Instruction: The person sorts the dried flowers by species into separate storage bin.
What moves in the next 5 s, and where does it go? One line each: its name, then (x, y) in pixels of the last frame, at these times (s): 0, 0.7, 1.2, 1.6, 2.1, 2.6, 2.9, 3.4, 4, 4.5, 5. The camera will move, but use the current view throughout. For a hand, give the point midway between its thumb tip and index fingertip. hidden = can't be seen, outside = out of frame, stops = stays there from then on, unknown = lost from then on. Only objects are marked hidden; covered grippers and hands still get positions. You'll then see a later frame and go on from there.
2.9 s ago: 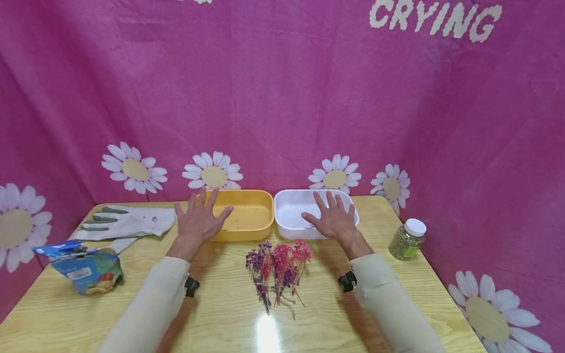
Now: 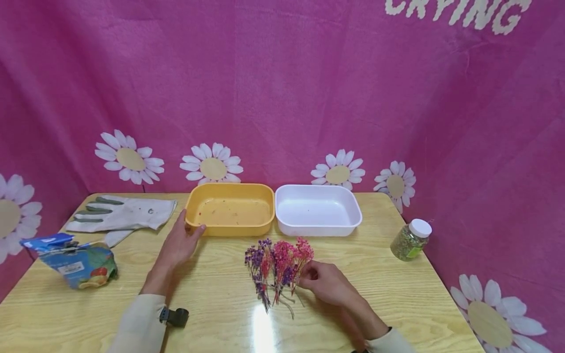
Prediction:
pink dried flower sprig: (302, 254) (300, 252) (298, 250) (298, 246) (298, 227) (283, 207) (270, 196) (254, 186) (235, 208) stops
right hand: (301, 275) (296, 282) (301, 281) (306, 274) (300, 261) (285, 234) (274, 222) (262, 210) (262, 211) (268, 217) (272, 229)

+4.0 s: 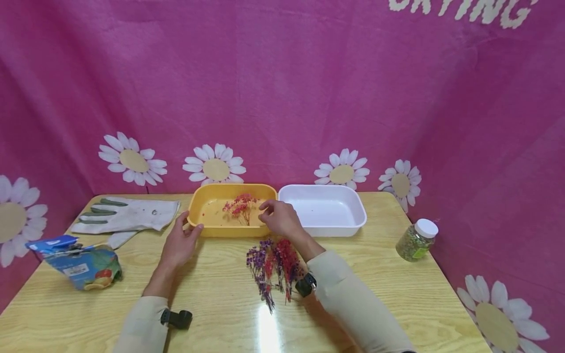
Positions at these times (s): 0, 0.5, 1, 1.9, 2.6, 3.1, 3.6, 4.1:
pink dried flower sprig: (287, 258) (287, 258) (287, 258) (287, 258) (286, 256) (286, 255) (287, 257) (293, 247)
right hand: (265, 211) (271, 218) (275, 229) (289, 252) (292, 266) (290, 269) (295, 266) (302, 254)

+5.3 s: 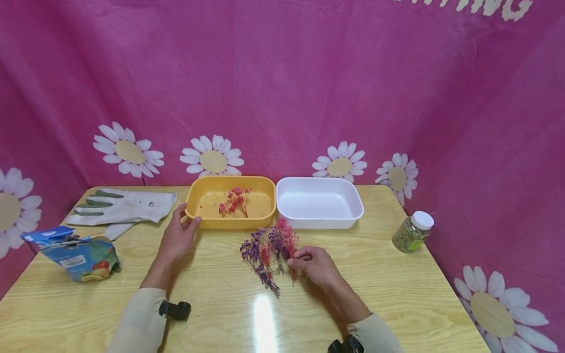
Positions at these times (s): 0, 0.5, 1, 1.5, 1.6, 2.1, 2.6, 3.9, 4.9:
pink dried flower sprig: (286, 236) (284, 231) (281, 208) (268, 190) (265, 188) (255, 178) (252, 195) stops
right hand: (294, 257) (293, 252) (285, 228) (274, 209) (272, 206) (263, 194) (269, 195) (275, 231) (273, 257)

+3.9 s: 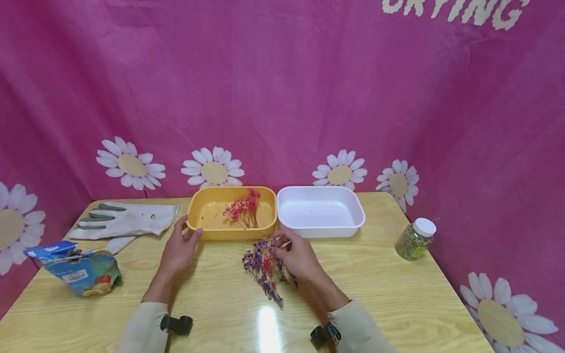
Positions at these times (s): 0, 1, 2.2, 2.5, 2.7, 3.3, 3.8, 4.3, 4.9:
small pink dried flower sprig: (268, 266) (267, 266) (270, 258) (275, 254) (276, 252) (273, 245) (269, 219) (266, 204) (260, 217)
right hand: (277, 240) (275, 266) (280, 263) (281, 263) (281, 261) (283, 251) (276, 223) (273, 206) (276, 209)

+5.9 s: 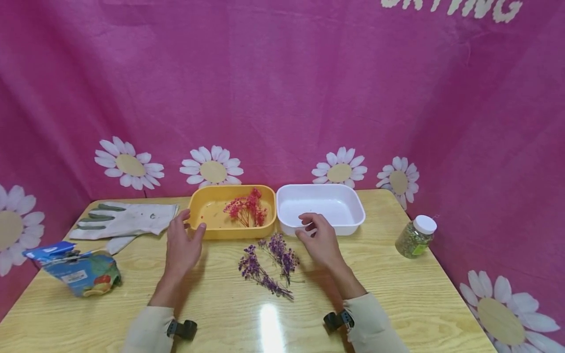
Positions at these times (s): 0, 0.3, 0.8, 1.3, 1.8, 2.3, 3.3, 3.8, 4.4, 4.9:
purple dried flower sprig: (254, 270) (254, 270) (254, 270) (254, 270) (254, 270) (263, 271) (260, 262) (260, 259) (259, 256) (261, 249)
left hand: (204, 215) (214, 216) (235, 223) (256, 235) (266, 250) (273, 269) (267, 269) (266, 267) (262, 263) (255, 257)
right hand: (300, 222) (316, 218) (338, 213) (351, 213) (357, 213) stops

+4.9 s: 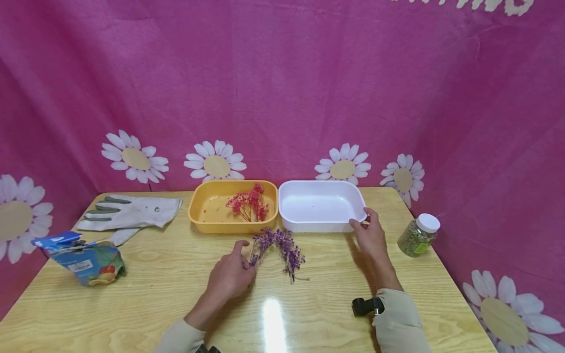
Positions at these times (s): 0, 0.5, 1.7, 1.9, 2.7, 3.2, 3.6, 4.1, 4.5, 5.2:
purple dried flower sprig: (262, 244) (266, 233) (291, 191) (296, 187) (303, 204) (308, 204) stops
left hand: (256, 252) (261, 247) (290, 213) (295, 208) (297, 199) (293, 209) (289, 225) (289, 236) (288, 243) (287, 250)

